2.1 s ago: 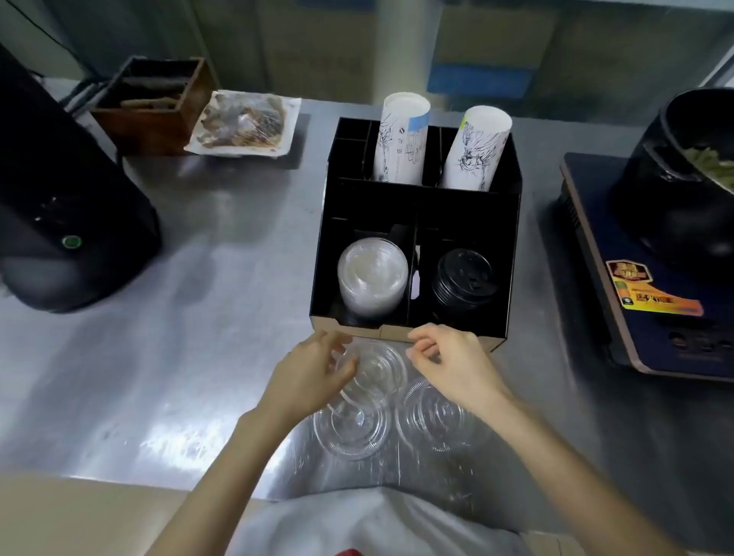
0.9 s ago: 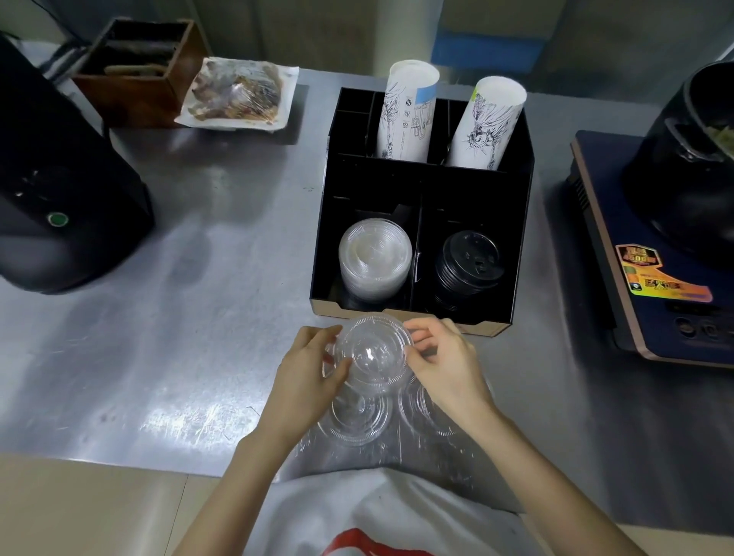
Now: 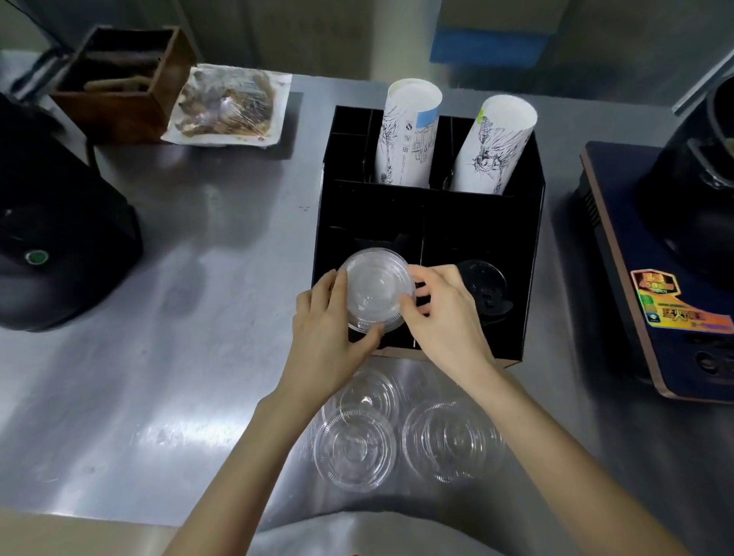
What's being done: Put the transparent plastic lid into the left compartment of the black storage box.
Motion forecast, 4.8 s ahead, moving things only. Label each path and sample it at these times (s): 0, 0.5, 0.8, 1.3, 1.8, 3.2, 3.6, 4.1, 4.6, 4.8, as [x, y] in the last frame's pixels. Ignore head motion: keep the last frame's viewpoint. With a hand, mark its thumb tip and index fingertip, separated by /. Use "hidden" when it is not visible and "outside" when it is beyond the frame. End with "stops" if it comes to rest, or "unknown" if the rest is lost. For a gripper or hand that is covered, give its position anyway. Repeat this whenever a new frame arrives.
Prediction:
transparent plastic lid: [354, 449] [354, 449] [354, 449] [354, 449] [354, 449] [359, 442] [358, 425] [375, 388] [369, 368] [368, 351]
left hand: [384, 319]/[346, 260] [399, 311]/[356, 255] [389, 315]/[354, 263] [374, 313]/[354, 264] [355, 336]/[348, 307] [343, 423]/[341, 392] [337, 410]/[339, 380] [385, 460]/[364, 349] [380, 420]/[349, 335] [381, 400]/[350, 322]
right hand: [400, 288]/[402, 260] [400, 283]/[405, 259] [398, 297]/[396, 274] [398, 310]/[395, 287] [404, 325]/[398, 297] [380, 417]/[376, 395] [378, 402]/[375, 390] [395, 360]/[397, 352] [387, 376]/[384, 340] [384, 384]/[382, 328]

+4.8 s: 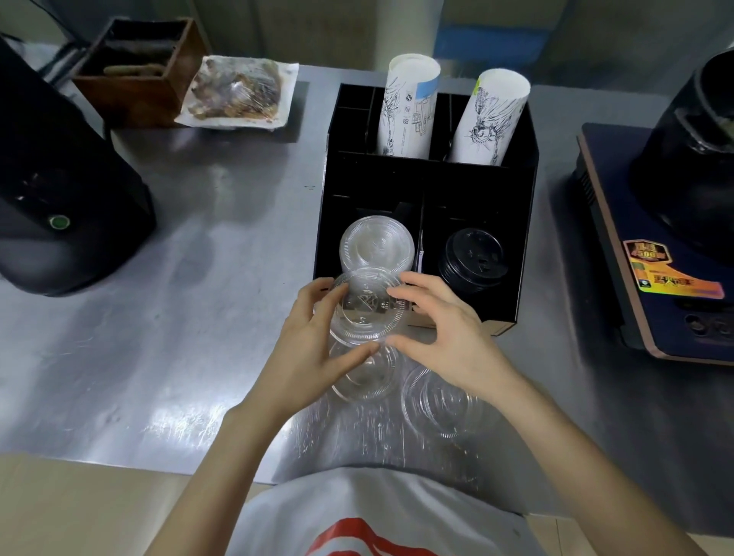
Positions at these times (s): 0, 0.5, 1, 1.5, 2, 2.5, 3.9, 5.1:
transparent plastic lid: [368, 305] [375, 248] [378, 242] [377, 244] [378, 244] [377, 243] [377, 243] hidden
transparent plastic lid: [365, 369] [365, 369] [365, 369] [365, 369] [365, 369] [365, 369] [368, 348] [378, 249]
left hand: [380, 343]/[351, 279] [389, 288]/[356, 235] [390, 266]/[367, 230] [388, 276]/[362, 234] [370, 277]/[357, 232] [344, 310]/[341, 279] [364, 376]/[336, 328] [385, 282]/[343, 228]
right hand: [383, 334]/[382, 284] [389, 283]/[391, 239] [391, 269]/[396, 230] [393, 273]/[397, 234] [398, 277]/[399, 238] [406, 307]/[396, 282] [397, 350]/[397, 333] [404, 258]/[404, 220]

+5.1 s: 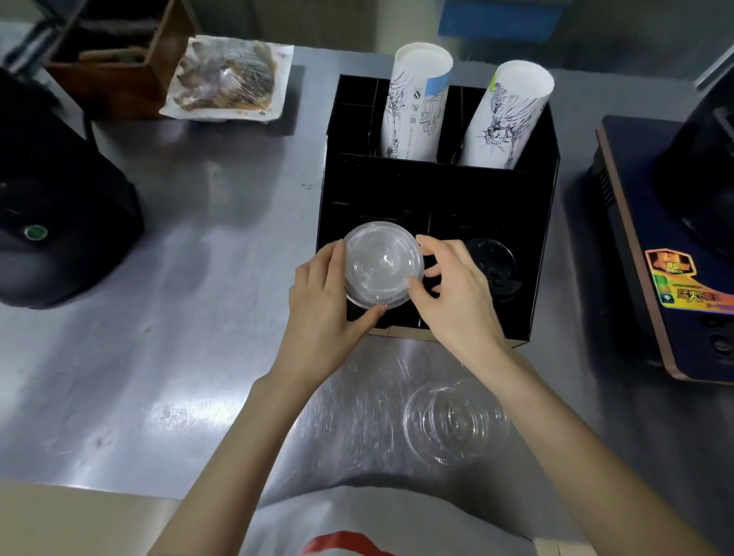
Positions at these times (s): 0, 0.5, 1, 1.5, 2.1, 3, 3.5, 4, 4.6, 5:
transparent plastic lid: [444, 423] [444, 423] [444, 423] [444, 423] [444, 423] [444, 423] [444, 419] [435, 417] [406, 360] [392, 323]
left hand: [391, 306]/[344, 242] [398, 286]/[351, 225] [402, 293]/[349, 236] [381, 291]/[353, 231] [371, 293]/[355, 243] [411, 405]/[407, 367] [422, 427]/[416, 383] [401, 410]/[412, 374] [406, 381]/[379, 317] [421, 369]/[366, 281]
right hand: [411, 276]/[410, 234] [408, 268]/[412, 233] [402, 280]/[405, 241] [397, 288]/[407, 250] [421, 288]/[416, 259] [470, 407]/[477, 376] [475, 415]/[469, 387] [466, 402]/[464, 390] [438, 348]/[437, 333] [429, 303]/[427, 287]

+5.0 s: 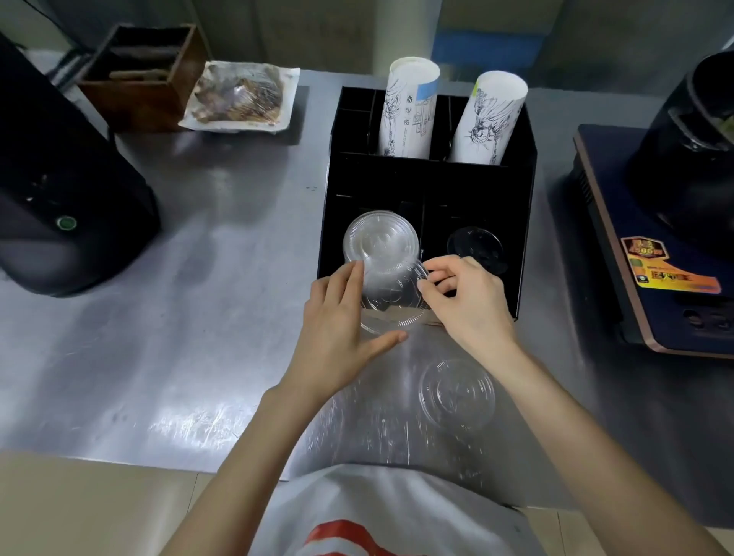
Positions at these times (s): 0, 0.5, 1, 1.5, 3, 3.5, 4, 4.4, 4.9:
transparent plastic lid: [389, 295] [380, 248] [381, 241] stops
transparent plastic lid: [456, 394] [456, 394] [456, 394] [456, 394] [456, 394] [452, 389] [456, 386] [437, 373] [401, 344]
left hand: [416, 333]/[365, 257] [393, 287]/[357, 219] [397, 265]/[360, 215] [386, 271]/[359, 214] [420, 352]/[416, 320] [446, 417]/[433, 341] [442, 412]/[436, 345] [427, 389]/[416, 332] [407, 379]/[376, 294]
right hand: [423, 277]/[421, 264] [409, 242]/[407, 224] [408, 235]/[405, 216] [401, 242]/[402, 215] [472, 339]/[468, 318] [450, 420]/[470, 340] [457, 405]/[473, 345] [451, 372]/[454, 332] [426, 334]/[421, 305]

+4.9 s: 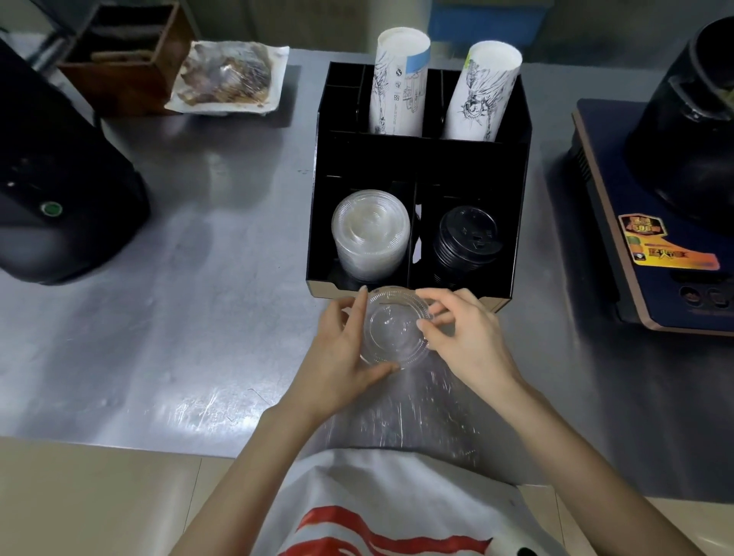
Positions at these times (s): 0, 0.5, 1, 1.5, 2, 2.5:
transparent plastic lid: [393, 327] [375, 266] [369, 225] [372, 221] [371, 226] [371, 227]
left hand: [399, 361]/[366, 276] [382, 307]/[344, 223] [376, 256]/[342, 199] [373, 253]/[342, 193] [370, 255]/[344, 192] [363, 254]/[345, 192]
right hand: [418, 316]/[412, 287] [402, 254]/[400, 230] [399, 223]/[390, 195] [396, 222]/[402, 186] [378, 246]/[390, 203] [375, 245]/[389, 210]

